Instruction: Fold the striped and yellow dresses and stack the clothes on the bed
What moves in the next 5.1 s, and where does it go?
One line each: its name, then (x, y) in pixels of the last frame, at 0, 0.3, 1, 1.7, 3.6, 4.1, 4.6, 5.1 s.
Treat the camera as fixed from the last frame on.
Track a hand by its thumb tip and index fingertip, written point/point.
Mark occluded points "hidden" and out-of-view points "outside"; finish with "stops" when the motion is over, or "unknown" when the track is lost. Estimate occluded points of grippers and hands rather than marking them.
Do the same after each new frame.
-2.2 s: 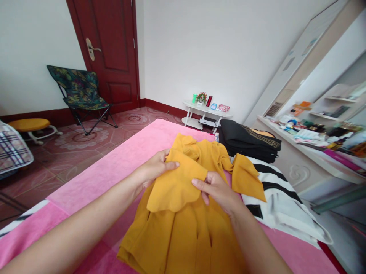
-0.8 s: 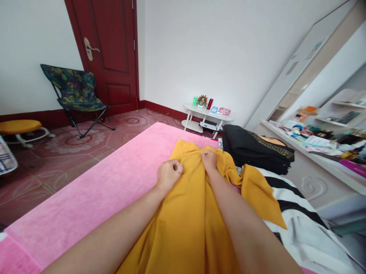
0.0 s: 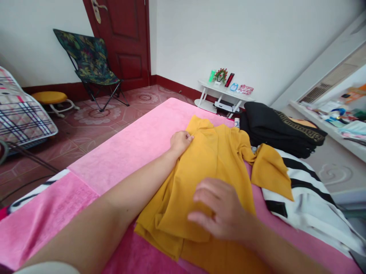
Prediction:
yellow dress: (203, 175) (208, 179) (212, 193) (214, 187) (218, 191) (213, 191) (206, 182) (211, 190)
left hand: (193, 137)/(189, 140) (192, 140)/(192, 138) (171, 227)/(182, 225) (178, 193)/(187, 173) (220, 181)/(225, 176) (212, 173)/(220, 165) (188, 139)/(185, 134) (231, 88)/(221, 93)
right hand: (192, 204)/(194, 196) (194, 198)/(198, 208) (213, 236)/(191, 213) (201, 214)/(197, 197) unknown

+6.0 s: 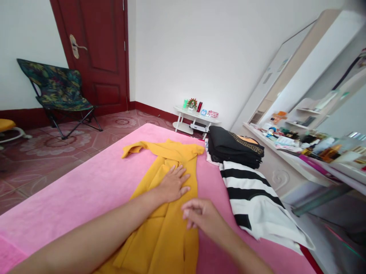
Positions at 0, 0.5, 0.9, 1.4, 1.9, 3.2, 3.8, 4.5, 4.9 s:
yellow dress: (172, 207) (172, 195) (170, 201) (165, 197) (164, 197) (161, 217) (163, 215) (165, 196) (167, 193)
left hand: (190, 188)/(191, 175) (190, 187)/(190, 175) (184, 176)/(188, 172) (166, 146)/(163, 143) (156, 147)/(156, 146) (144, 229)/(158, 210) (154, 223)/(158, 228) (177, 170)/(175, 171) (177, 165)/(180, 160)
right hand: (185, 211)/(182, 211) (191, 150)/(194, 145) (180, 153)/(186, 149) (182, 151)/(185, 149) (185, 153)/(188, 149) (172, 264)/(173, 230) outside (171, 198)/(174, 195) (176, 199)/(174, 194)

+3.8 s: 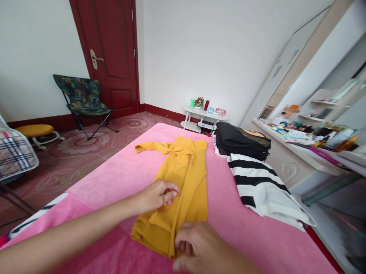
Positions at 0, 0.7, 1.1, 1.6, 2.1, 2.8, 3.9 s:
yellow dress: (182, 186) (180, 179) (182, 177) (181, 177) (183, 173) (185, 173) hidden
left hand: (175, 193)/(178, 198) (189, 159)/(188, 161) (189, 156)/(191, 152) (188, 151)/(189, 151) (186, 151)/(188, 151) (196, 159)/(198, 155) unknown
right hand: (180, 251)/(181, 249) (186, 180)/(188, 178) (190, 181)/(188, 178) (190, 179)/(187, 177) (188, 182)/(184, 177) (187, 182)/(181, 180) (221, 244)/(208, 231)

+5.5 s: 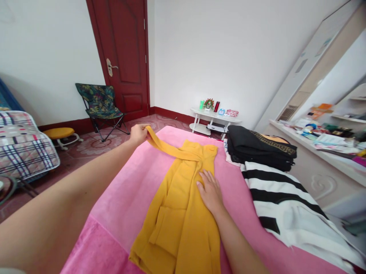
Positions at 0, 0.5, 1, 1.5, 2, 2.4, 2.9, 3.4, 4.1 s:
yellow dress: (184, 196) (192, 201) (190, 202) (189, 210) (183, 208) (181, 208) (188, 195) (187, 189) (186, 187)
right hand: (200, 182)/(200, 173) (213, 177)/(209, 172) (203, 182)/(204, 174) (216, 208)/(202, 193) (222, 243)/(203, 234) outside/(192, 272) (209, 152)/(207, 150) (207, 147)/(208, 150) (202, 148)/(201, 144)

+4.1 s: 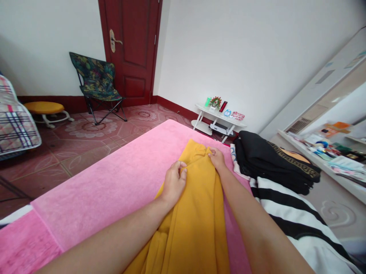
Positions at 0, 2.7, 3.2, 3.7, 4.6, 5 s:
yellow dress: (192, 207) (203, 242) (203, 242) (203, 242) (197, 251) (198, 229)

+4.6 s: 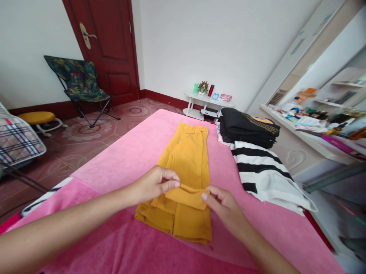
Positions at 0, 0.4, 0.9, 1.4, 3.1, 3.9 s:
yellow dress: (183, 175) (186, 170) (186, 167) (186, 165) (190, 161) (187, 157)
left hand: (181, 185)/(179, 190) (185, 182)/(192, 167) (143, 184)/(161, 175) (155, 180)/(171, 178) (178, 152)/(176, 152) (192, 154)/(195, 143)
right hand: (202, 194)/(202, 202) (197, 183)/(198, 166) (221, 205)/(208, 190) (210, 197)/(197, 188) (209, 154)/(205, 151) (188, 147)/(191, 139)

